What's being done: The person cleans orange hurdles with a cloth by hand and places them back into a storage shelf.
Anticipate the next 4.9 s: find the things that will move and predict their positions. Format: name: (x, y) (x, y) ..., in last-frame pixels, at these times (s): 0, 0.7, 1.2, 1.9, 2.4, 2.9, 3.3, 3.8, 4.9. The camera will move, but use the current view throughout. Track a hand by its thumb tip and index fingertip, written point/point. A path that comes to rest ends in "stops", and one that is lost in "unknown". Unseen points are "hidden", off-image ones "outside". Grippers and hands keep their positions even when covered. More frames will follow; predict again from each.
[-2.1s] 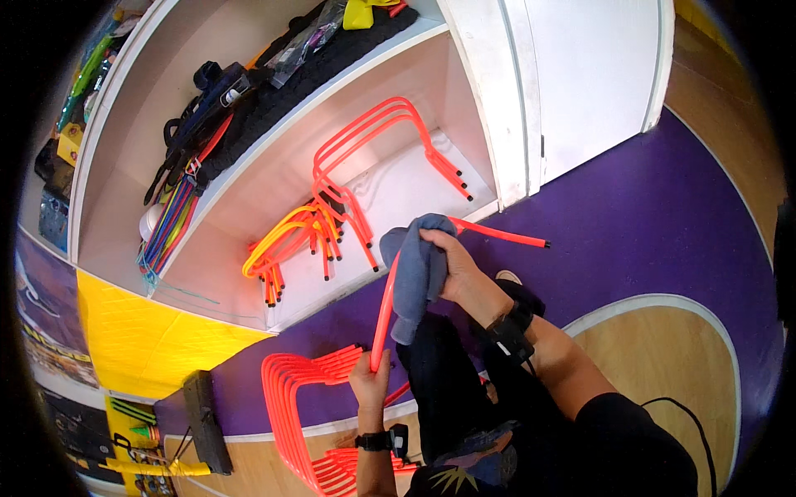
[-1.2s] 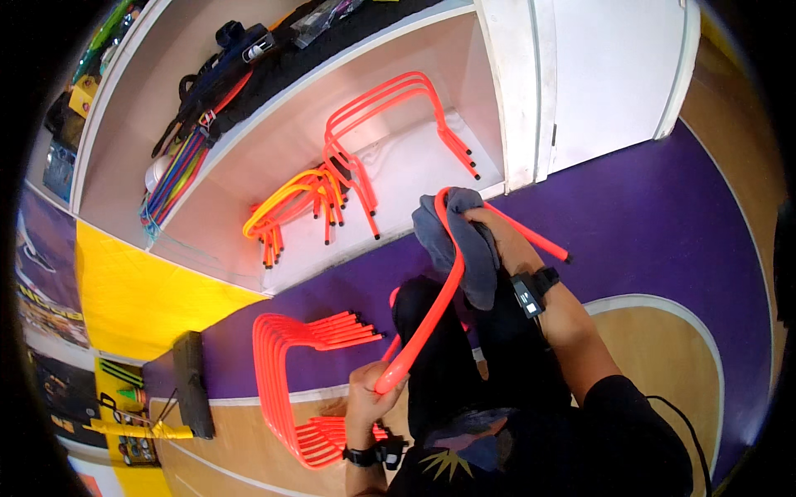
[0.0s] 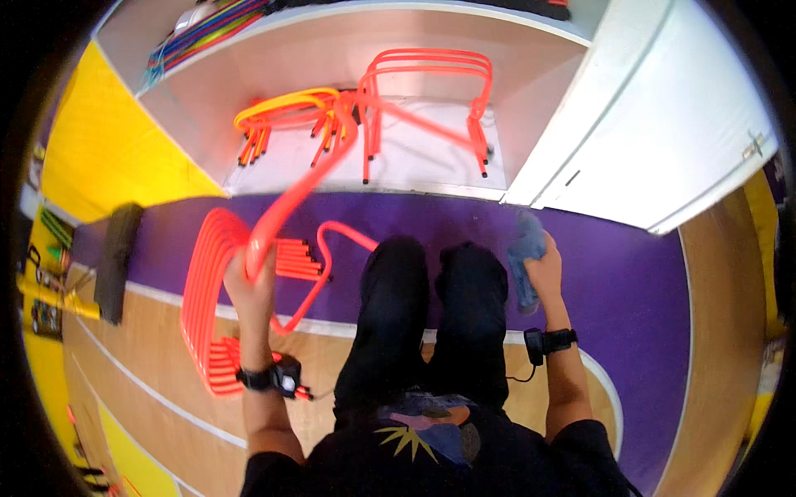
blue-gray cloth: (525, 255) (301, 314) (287, 335) (306, 308) (337, 247) (439, 212) (441, 212) (435, 217) (429, 221)
orange hurdle: (298, 193) (184, 102) (115, 198) (102, 215) (94, 261) (213, 291) (247, 338) (217, 298) (216, 289)
left hand: (270, 246)/(265, 253) (168, 160)/(176, 197) (176, 258)/(190, 272) (169, 321)/(187, 349) (164, 337)/(177, 356) (227, 373)/(226, 371) (242, 391)/(239, 394) (217, 362)/(209, 362) (228, 348)/(201, 335)
right hand: (521, 251)/(536, 225) (311, 321)/(287, 298) (302, 323)/(287, 314) (318, 293)/(302, 286) (363, 238)/(358, 229) (440, 217)/(448, 198) (442, 215)/(453, 197) (439, 220)/(449, 200) (433, 226)/(439, 208)

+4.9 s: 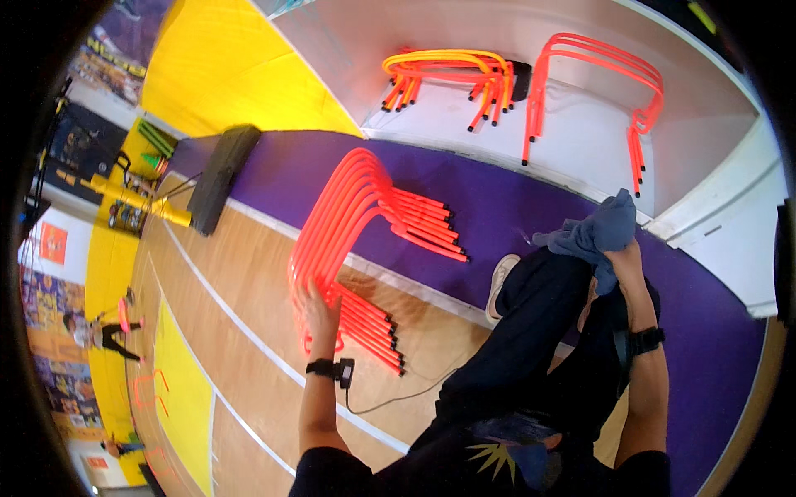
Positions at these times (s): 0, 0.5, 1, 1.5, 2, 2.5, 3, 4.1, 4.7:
blue-gray cloth: (597, 234) (634, 235) (664, 238) (659, 244) (626, 223) (675, 246) (643, 269) (672, 262) (448, 253)
orange hurdle: (345, 234) (332, 254) stops
orange hurdle: (603, 65) (603, 65) (611, 66) (607, 86) (609, 204) (585, 253) (582, 253) (566, 174) (554, 46)
left hand: (339, 297)/(313, 278) (476, 220)/(471, 188) (563, 82)/(562, 55) (589, 92)/(571, 85) (587, 215)/(580, 207) (525, 285)/(511, 276) (514, 294)/(502, 294) (550, 232)/(531, 228) (547, 128)/(530, 141)
right hand: (601, 241)/(608, 223) (664, 242)/(652, 225) (696, 243)/(674, 219) (688, 261)/(674, 241) (650, 207)/(636, 197) (701, 220)/(673, 210) (621, 282)/(651, 253) (665, 265)/(673, 246) (449, 253)/(440, 233)

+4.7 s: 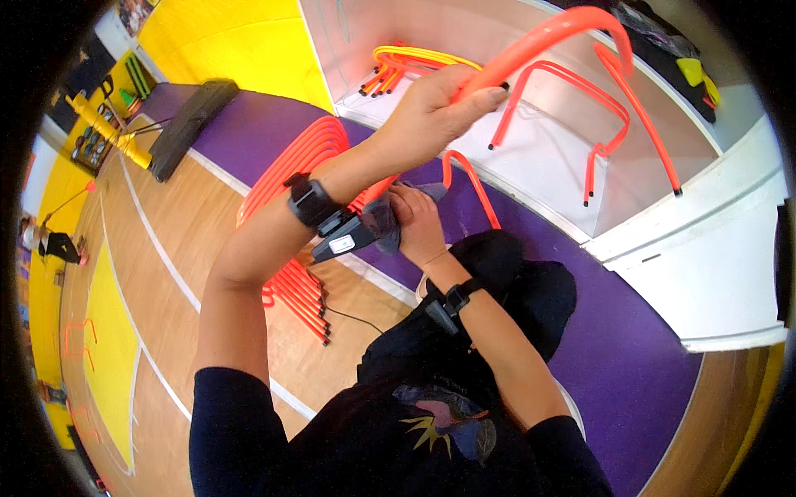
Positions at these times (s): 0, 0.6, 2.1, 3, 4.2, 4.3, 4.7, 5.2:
blue-gray cloth: (392, 214) (400, 224) (528, 219) (547, 231) (538, 229) (540, 229) (561, 233) (585, 232)
orange hurdle: (522, 52) (317, 94) (290, 198) (287, 228) (284, 223) (284, 224) (278, 199) (278, 199)
left hand: (497, 96)/(483, 110) (337, 149)/(339, 172) (245, 290)/(244, 293) (252, 288)/(248, 291) (256, 278)/(233, 262) (259, 279)/(233, 259) (338, 185)/(333, 160) (526, 101)/(534, 79)
right hand: (392, 215)/(389, 194) (410, 234)/(406, 210) (542, 223)/(541, 215) (565, 228)/(561, 225) (553, 228)/(550, 224) (554, 228)/(551, 225) (567, 236)/(569, 227) (594, 237)/(589, 225)

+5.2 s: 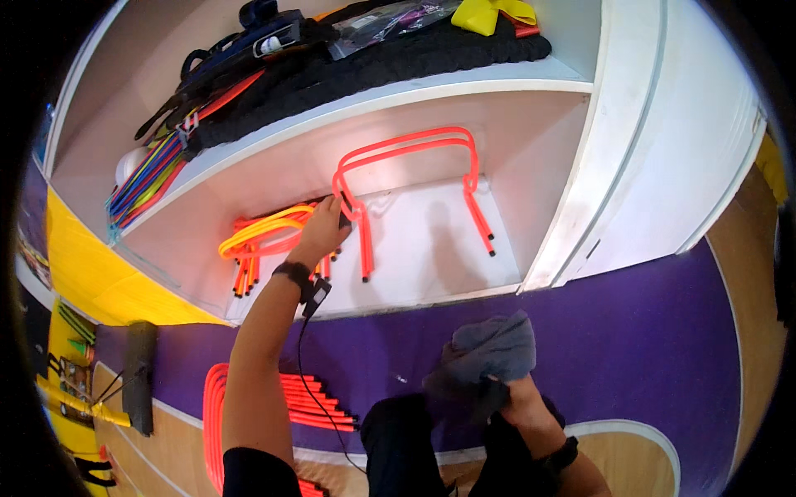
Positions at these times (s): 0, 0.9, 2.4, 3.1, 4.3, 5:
blue-gray cloth: (483, 360) (480, 330) (476, 360) (535, 367) (313, 430) (363, 407)
orange hurdle: (404, 149) (412, 185) (291, 399) (344, 314) (267, 334) (351, 356)
left hand: (348, 230)/(339, 199) (382, 209)/(367, 205) (315, 496)/outside (309, 450)/(306, 448) outside (318, 454)/(322, 453)
right hand: (495, 363)/(485, 343) (500, 324)/(489, 315) (477, 365)/(500, 340) (533, 371)/(543, 344) (323, 423)/(315, 412) (364, 422)/(368, 386)

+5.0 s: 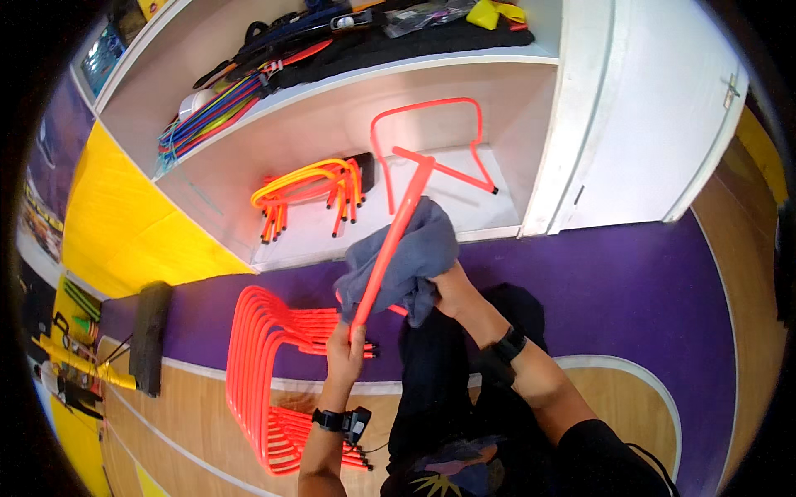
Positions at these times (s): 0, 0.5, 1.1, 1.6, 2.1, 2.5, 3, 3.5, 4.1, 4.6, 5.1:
blue-gray cloth: (408, 258) (492, 242) (477, 274) (446, 305) (483, 220) (470, 208) (448, 221) (452, 201) (455, 196) (452, 197) (440, 215)
orange hurdle: (391, 242) (510, 277) (512, 323) (493, 317) (493, 224) (474, 155) (450, 121) (458, 113) (453, 98) (438, 105) (418, 116)
left hand: (358, 326)/(360, 329) (383, 348)/(375, 350) (398, 367)/(390, 376) (413, 319)/(400, 325) (409, 300)/(406, 287) (383, 225)/(383, 215) (380, 157)/(379, 151) (401, 135)/(401, 133) (404, 118)/(409, 108) (374, 239)/(368, 216) (276, 377)/(246, 374)
right hand: (410, 265)/(411, 245) (516, 218)/(498, 214) (498, 250)/(483, 250) (462, 277)/(449, 277) (505, 197)/(487, 193) (484, 185)/(474, 183) (446, 209)/(440, 205) (452, 190)/(448, 190) (453, 189)/(452, 190) (457, 186)/(452, 185) (449, 191)/(444, 190)

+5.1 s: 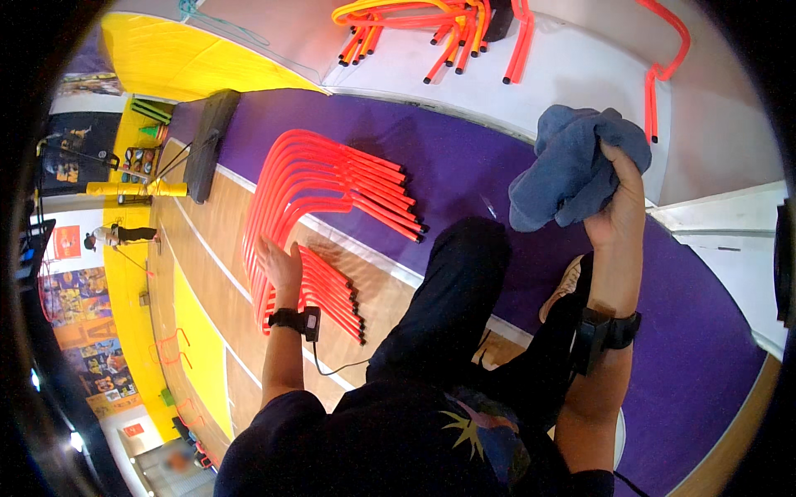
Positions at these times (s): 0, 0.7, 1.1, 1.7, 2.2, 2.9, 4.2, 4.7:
blue-gray cloth: (572, 164) (481, 213) (327, 307) (419, 244) (370, 229) (370, 237) (285, 314) (313, 279)
orange hurdle: (279, 242) (310, 259) (312, 327) (361, 316) (351, 248) (349, 255) (329, 171) (197, 149)
left hand: (296, 243)/(265, 234) (312, 274)/(301, 283) (319, 340)/(319, 343) (330, 360)/(328, 360) (353, 268)/(344, 267) (332, 282)/(328, 283) (290, 266)/(323, 250) (119, 306)/(168, 304)
right hand: (607, 142)/(601, 127) (501, 186)/(493, 173) (331, 265)/(317, 273) (408, 218)/(403, 225) (374, 202)/(364, 207) (358, 223)/(363, 214) (268, 346)/(282, 287) (324, 286)/(318, 266)

